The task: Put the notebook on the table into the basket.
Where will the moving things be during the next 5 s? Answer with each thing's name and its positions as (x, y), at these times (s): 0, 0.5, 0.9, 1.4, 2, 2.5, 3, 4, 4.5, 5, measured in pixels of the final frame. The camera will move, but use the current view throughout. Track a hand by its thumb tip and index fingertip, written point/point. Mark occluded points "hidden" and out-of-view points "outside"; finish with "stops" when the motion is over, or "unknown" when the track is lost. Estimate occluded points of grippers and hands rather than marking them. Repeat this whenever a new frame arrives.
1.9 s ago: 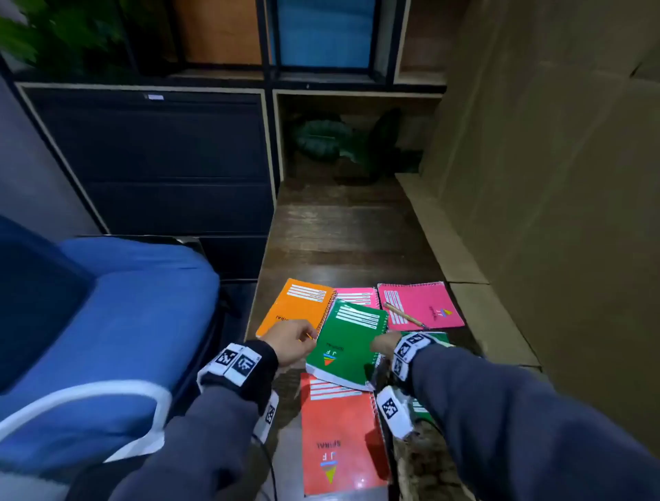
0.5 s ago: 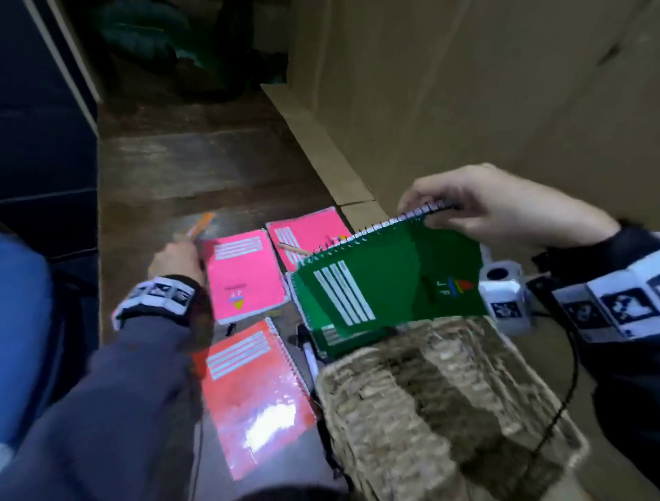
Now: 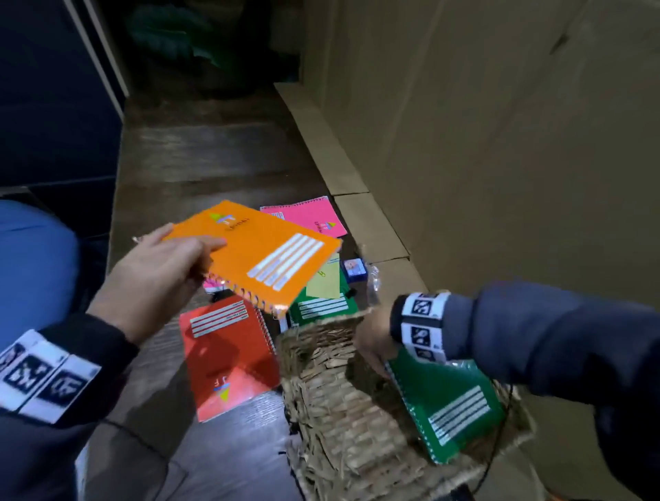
green spiral notebook: (445, 398) (371, 372) stops
orange spiral notebook: (255, 253) (366, 354) (434, 380) (419, 369) (419, 369) hidden hidden hidden hidden hidden
pink spiral notebook: (213, 284) (213, 284) (213, 284) (213, 284) (213, 284) (211, 231) (208, 231) (434, 368) (480, 406) (480, 406)
red-orange spiral notebook: (229, 354) (229, 354) (229, 354) (229, 354) (234, 360) (208, 317) (188, 318) (197, 311) (331, 342) (443, 380)
left hand: (205, 268)/(202, 267) (339, 357)/(356, 348) (404, 379)/(417, 378) (370, 319)/(383, 314) (258, 320)/(259, 316) (175, 321)/(177, 322) (155, 343)/(165, 330) (161, 328)/(148, 311) (293, 338)/(295, 324) (414, 365)/(401, 356)
right hand: (385, 362)/(381, 360) (389, 321)/(375, 316) (438, 282)/(422, 274) (419, 280)/(400, 275) (293, 243)/(289, 248) (249, 254)/(266, 258) (246, 257)/(256, 252) (383, 376)/(385, 375) (416, 333)/(391, 333) (473, 280)/(445, 279)

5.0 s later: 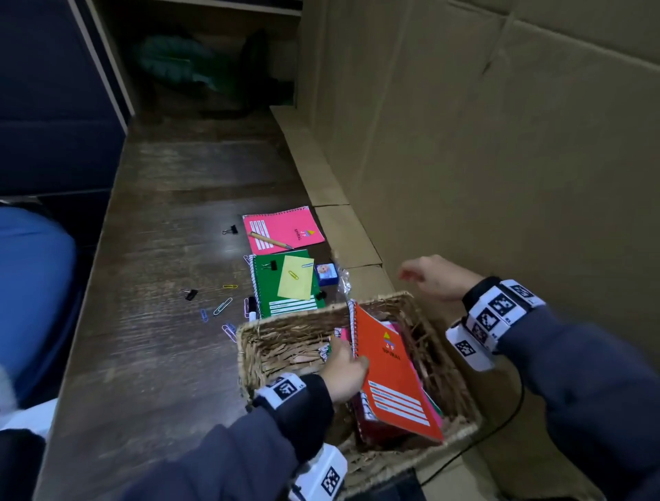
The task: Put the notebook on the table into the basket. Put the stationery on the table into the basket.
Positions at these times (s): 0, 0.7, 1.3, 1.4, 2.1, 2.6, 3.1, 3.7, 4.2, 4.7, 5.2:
red-orange spiral notebook: (392, 372) (351, 411) stops
second green spiral notebook: (286, 284) (286, 284) (286, 284) (279, 278) (219, 204) (198, 219) (190, 241) (187, 248) (365, 354) (390, 380) (378, 365)
second pink spiral notebook: (283, 230) (283, 230) (283, 230) (283, 230) (277, 231) (280, 217) (282, 182) (376, 388) (416, 424) hidden hidden
left hand: (364, 356)/(355, 349) (290, 291)/(296, 292) (257, 274)/(248, 277) (257, 271)/(251, 276) (225, 222)/(208, 195) (192, 240)/(189, 213) (166, 248)/(158, 230) (148, 247)/(145, 224) (321, 317)/(324, 304) (359, 365)/(342, 335) (217, 311)/(223, 298)
right hand: (423, 278)/(399, 278) (363, 271)/(353, 269) (315, 243)/(312, 243) (312, 233)/(309, 232) (297, 227)/(285, 203) (300, 197)/(297, 201) (332, 158)/(307, 178) (339, 354)/(341, 354) (408, 298)/(387, 290) (414, 319)/(403, 317) (316, 247)/(309, 247)

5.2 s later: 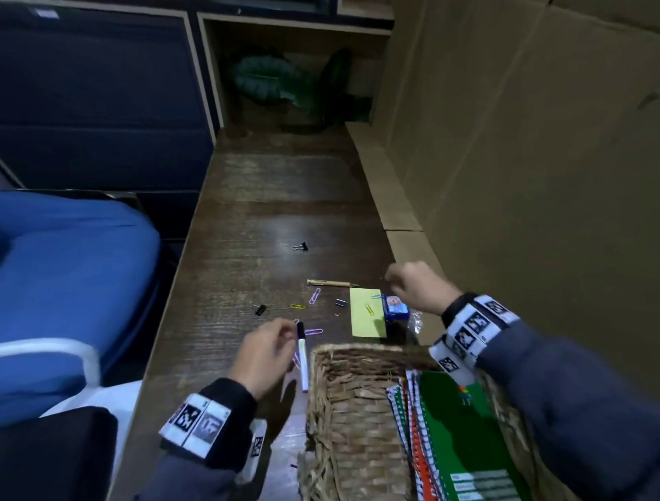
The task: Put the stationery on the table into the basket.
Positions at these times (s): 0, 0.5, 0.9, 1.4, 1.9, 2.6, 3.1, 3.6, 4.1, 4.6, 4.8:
tan wooden pen: (331, 283) (318, 281) (325, 264) (365, 332) (374, 373) (386, 429) stops
white marker with black cap: (302, 355) (302, 355) (301, 359) (296, 335) (354, 382) (371, 440) (372, 422) stops
small blue box with cartoon picture: (396, 307) (396, 307) (396, 307) (396, 307) (396, 307) (396, 307) (396, 307) (391, 292) (364, 365) (350, 392) (346, 393)
left hand: (292, 341)/(297, 327) (272, 357)/(278, 339) (299, 335)/(296, 333) (301, 317)/(292, 324) (362, 353)/(350, 358) (393, 399)/(370, 402) (280, 323)/(283, 323) (296, 315)/(299, 316) (363, 318)/(354, 289) (352, 302)/(352, 285) (354, 288)/(355, 282)
right hand: (397, 285)/(388, 282) (328, 286)/(325, 281) (332, 271)/(334, 268) (368, 343)/(369, 339) (376, 401)/(378, 399) (398, 373)/(403, 373) (393, 307)/(392, 289) (375, 295)/(390, 283) (355, 380)/(365, 354) (356, 385)/(359, 382) (353, 384)/(360, 389)

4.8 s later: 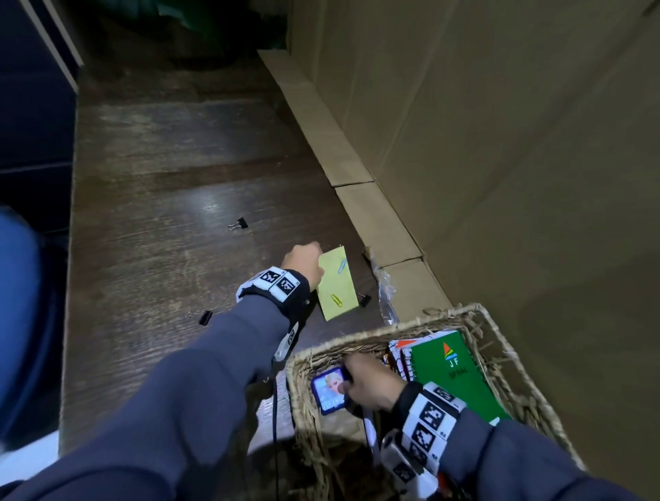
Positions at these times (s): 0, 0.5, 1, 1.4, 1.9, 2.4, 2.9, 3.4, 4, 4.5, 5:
yellow sticky note pad: (336, 283) (342, 272) (357, 443) (365, 434) (353, 406) stops
black binder clip: (302, 293) (302, 293) (302, 293) (302, 293) (302, 293) (295, 289) (287, 285) (319, 321) (386, 481) stops
black binder clip: (205, 317) (205, 317) (205, 317) (205, 317) (205, 317) (205, 317) (205, 318) (205, 314) (305, 372) (328, 412) (351, 451)
left hand: (316, 267)/(316, 259) (329, 246)/(326, 231) (341, 377)/(345, 374) (341, 371)/(338, 364) (310, 344)/(296, 338) (183, 350)/(196, 344) (209, 320)/(193, 309) (208, 313)/(197, 316) (315, 386)/(320, 367) (367, 453)/(365, 448) (382, 459)/(373, 444)
right hand: (339, 381)/(347, 382) (389, 352)/(388, 340) (426, 358)/(420, 345) (423, 371)/(414, 351) (348, 283)/(341, 277) (306, 318)/(299, 296) (301, 295)/(296, 280) (322, 344)/(328, 329) (387, 464)/(380, 464) (390, 446)/(382, 423) (384, 407)/(388, 401)

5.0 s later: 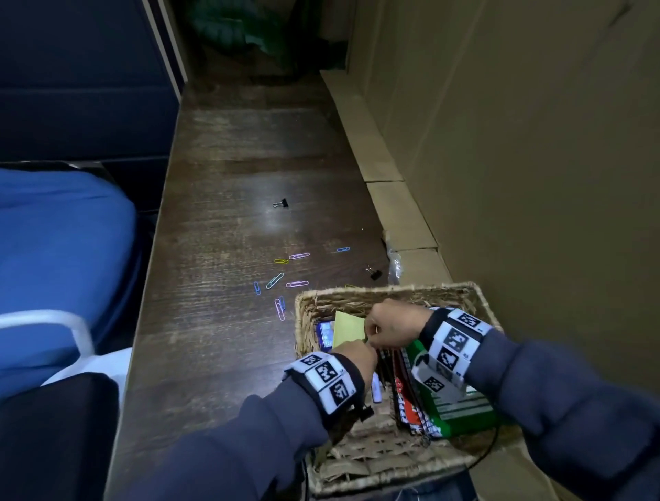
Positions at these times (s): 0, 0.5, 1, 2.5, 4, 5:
black binder clip: (335, 367) (349, 402) stops
black binder clip: (375, 274) (375, 274) (370, 264) (365, 396) (353, 417) (353, 417)
black binder clip: (283, 204) (283, 204) (283, 204) (328, 257) (366, 391) (366, 391)
pink paper clip: (299, 255) (299, 255) (299, 255) (299, 255) (299, 255) (286, 243)
left hand: (360, 380)/(356, 371) (287, 295)/(287, 288) (260, 194)/(260, 187) (333, 271)/(339, 262) (265, 284)/(273, 276) (250, 286)/(258, 279)
right hand: (368, 341)/(374, 341) (369, 256)/(377, 249) (365, 264)/(366, 254) (369, 383)/(367, 383) (312, 235)/(310, 236) (289, 238)/(291, 242)

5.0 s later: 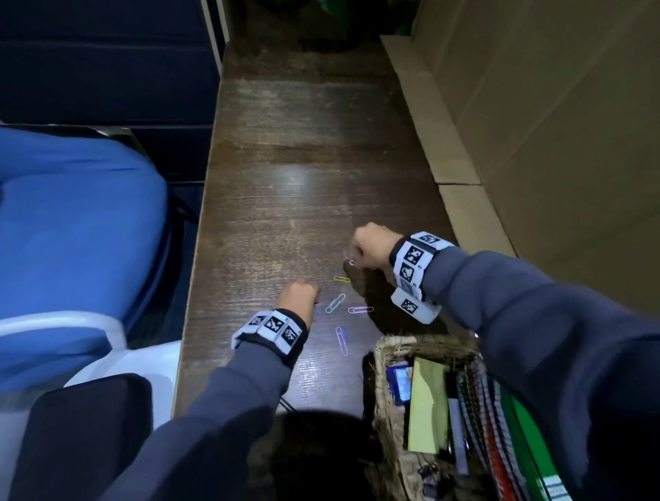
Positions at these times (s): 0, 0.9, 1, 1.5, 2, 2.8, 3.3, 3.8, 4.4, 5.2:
pink paper clip: (353, 262) (449, 435) hidden hidden hidden hidden hidden hidden hidden hidden
blue paper clip: (315, 305) (409, 349) (435, 382) (442, 414) (448, 441) stops
yellow paper clip: (341, 279) (341, 279) (341, 279) (341, 279) (341, 279) (344, 268) (346, 260) (433, 376) hidden hidden
pale mint paper clip: (335, 303) (335, 303) (335, 303) (335, 303) (335, 303) (335, 303) (342, 300) (342, 264) (447, 398) hidden
left hand: (307, 309)/(315, 300) (414, 362)/(413, 348) (440, 391)/(441, 379) (439, 409)/(431, 402) (461, 393)/(441, 385) (316, 310)/(317, 316) (331, 302)/(325, 295) (342, 269)/(341, 265) (445, 397)/(430, 395) (466, 394)/(439, 392)
right hand: (358, 257)/(359, 261) (449, 412)/(444, 423) (448, 412)/(443, 419) (457, 401)/(457, 397) (471, 355)/(474, 362) (343, 274)/(346, 270) (352, 261)/(352, 263) (439, 374)/(435, 379) (437, 433)/(435, 414) (460, 304)/(463, 314)

